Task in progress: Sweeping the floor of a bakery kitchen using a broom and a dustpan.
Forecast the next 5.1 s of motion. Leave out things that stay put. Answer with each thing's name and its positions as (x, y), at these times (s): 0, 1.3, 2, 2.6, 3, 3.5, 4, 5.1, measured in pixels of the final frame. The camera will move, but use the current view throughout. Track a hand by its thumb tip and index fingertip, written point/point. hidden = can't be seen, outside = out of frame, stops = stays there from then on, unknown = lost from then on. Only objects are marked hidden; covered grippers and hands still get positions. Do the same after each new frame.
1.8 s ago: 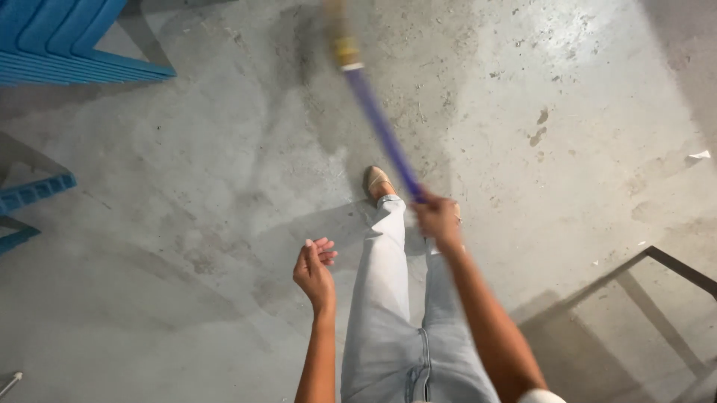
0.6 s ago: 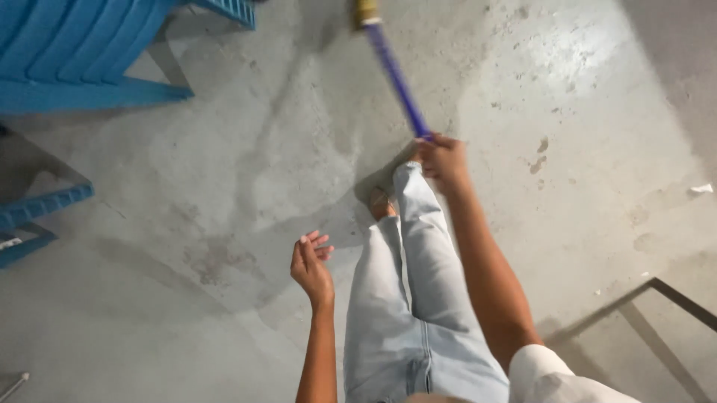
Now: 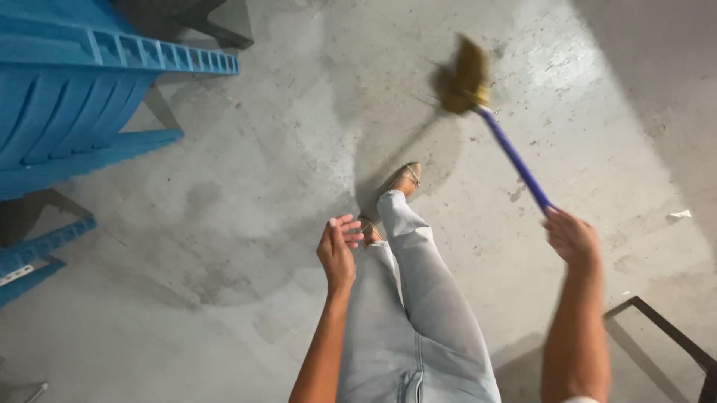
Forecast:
broom with blue handle: (494, 128) (600, 158) (244, 9) (494, 23) outside outside outside outside
left hand: (330, 220)/(349, 215) (360, 101)/(349, 78) outside outside outside outside outside outside
right hand: (553, 210)/(550, 213) (586, 217)/(584, 223) (269, 61)/(274, 58) (507, 109)/(508, 112) outside (527, 50)/(527, 51) outside outside

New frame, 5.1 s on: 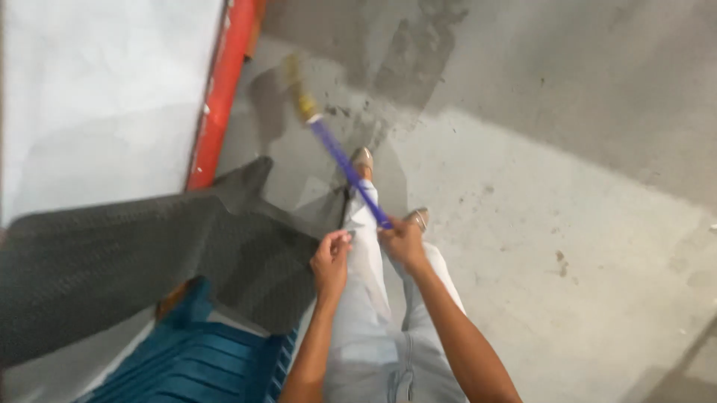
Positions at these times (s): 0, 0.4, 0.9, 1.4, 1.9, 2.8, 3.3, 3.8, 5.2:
broom with blue handle: (327, 139) (322, 114) (522, 114) (316, 32) (561, 123) (517, 17) (589, 49) (477, 81) (656, 123)
left hand: (345, 234)/(344, 230) (280, 206)/(282, 200) (314, 178)/(317, 176) (288, 152)/(291, 150) (314, 137)/(318, 135) (358, 64)/(360, 67) outside outside outside
right hand: (383, 229)/(380, 220) (393, 163)/(387, 160) (503, 183)/(500, 188) (354, 108)/(355, 103) (540, 176)/(542, 179) (551, 102)/(546, 102) (538, 142)/(531, 140) (490, 158)/(494, 147) (625, 188)/(625, 188)

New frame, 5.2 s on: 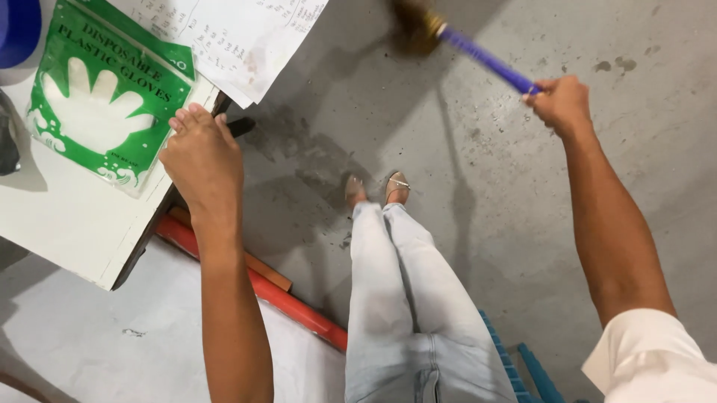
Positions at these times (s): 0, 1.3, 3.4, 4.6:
broom with blue handle: (465, 46) (391, 46) (530, 97) (691, 42)
left hand: (218, 117)/(191, 108) (220, 126)/(202, 137) unknown
right hand: (520, 109)/(523, 98) (406, 84)/(410, 83) (459, 207)/(458, 201) (606, 130)/(626, 129)

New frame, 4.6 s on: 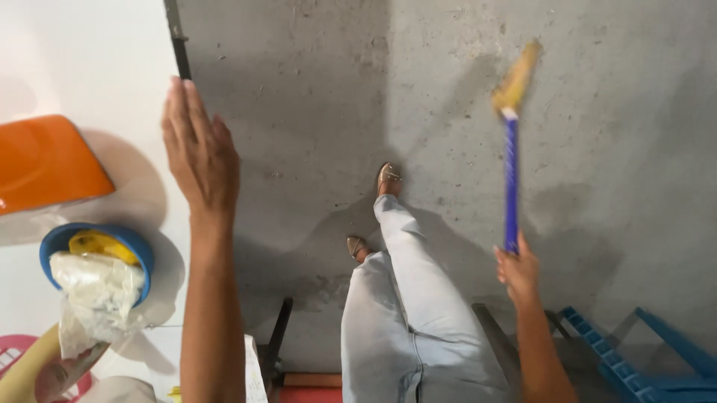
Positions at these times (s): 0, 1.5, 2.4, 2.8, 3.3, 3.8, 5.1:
broom with blue handle: (512, 143) (421, 248) (294, 209) (379, 110) (322, 132) (311, 70) outside
left hand: (211, 117)/(187, 85) (197, 67)/(157, 18) (185, 72)/(152, 28) (189, 70)/(151, 41) (188, 65)/(150, 39) (196, 74)/(148, 50) (193, 67)/(149, 45)
right hand: (494, 250)/(514, 226) (424, 267)/(429, 269) (368, 251)/(365, 241) (457, 118)/(445, 104) (434, 150)/(422, 146) (375, 73)/(362, 62) (307, 4)/outside

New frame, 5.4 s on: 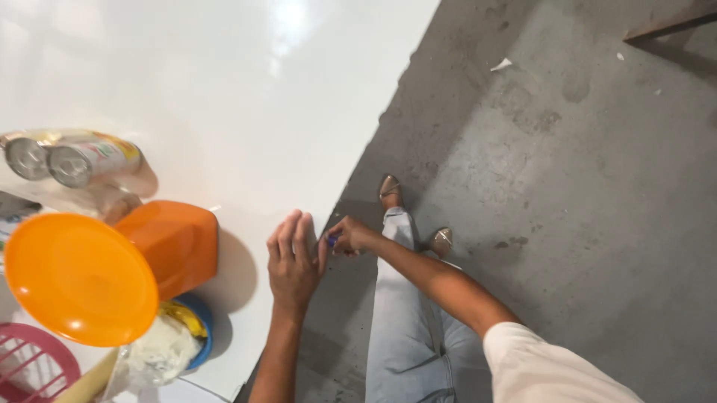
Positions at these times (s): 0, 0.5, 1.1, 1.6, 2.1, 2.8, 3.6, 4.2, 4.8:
broom with blue handle: (332, 241) (437, 78) (388, 222) (465, 82) (494, 243) (530, 40) (525, 151) (588, 268) (612, 14)
left hand: (323, 234)/(305, 214) (323, 233)/(306, 211) (387, 125)/(356, 72) (438, 35)/outside outside outside outside outside outside
right hand: (336, 244)/(330, 231) (432, 88)/(432, 81) (412, 240)/(399, 216) (487, 116)/(496, 98) (466, 297)/(471, 299) (494, 120)/(496, 121) (482, 158)/(487, 167) (550, 281)/(552, 284) (555, 76)/(559, 80)

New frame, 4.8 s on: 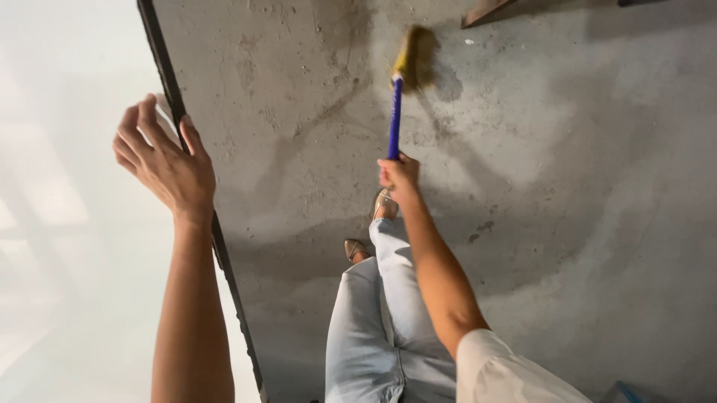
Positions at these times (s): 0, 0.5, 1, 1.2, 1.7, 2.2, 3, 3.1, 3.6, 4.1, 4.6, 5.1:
broom with blue handle: (397, 98) (571, 179) (453, 103) (466, 129) (426, 90) (430, 72) (359, 44) (376, 53) (402, 248) (292, 29) (336, 250) (317, 25)
left hand: (182, 126)/(152, 104) (190, 126)/(171, 106) (187, 129)/(171, 112) (186, 133)/(167, 112) (190, 127)/(167, 111) (197, 125)/(167, 98) (202, 130)/(169, 98) (202, 129)/(170, 96) (203, 127)/(173, 98) (198, 128)/(166, 96) (195, 122)/(164, 94) (196, 118)/(161, 98)
right hand: (385, 166)/(390, 166) (557, 220)/(561, 223) (454, 180)/(457, 167) (473, 231)/(480, 211) (406, 113)/(422, 107) (423, 184)/(430, 171) (365, 115)/(368, 114) (382, 151)/(386, 147) (411, 241)/(413, 243) (308, 118)/(315, 118) (388, 259)/(380, 255) (394, 71)/(387, 54)

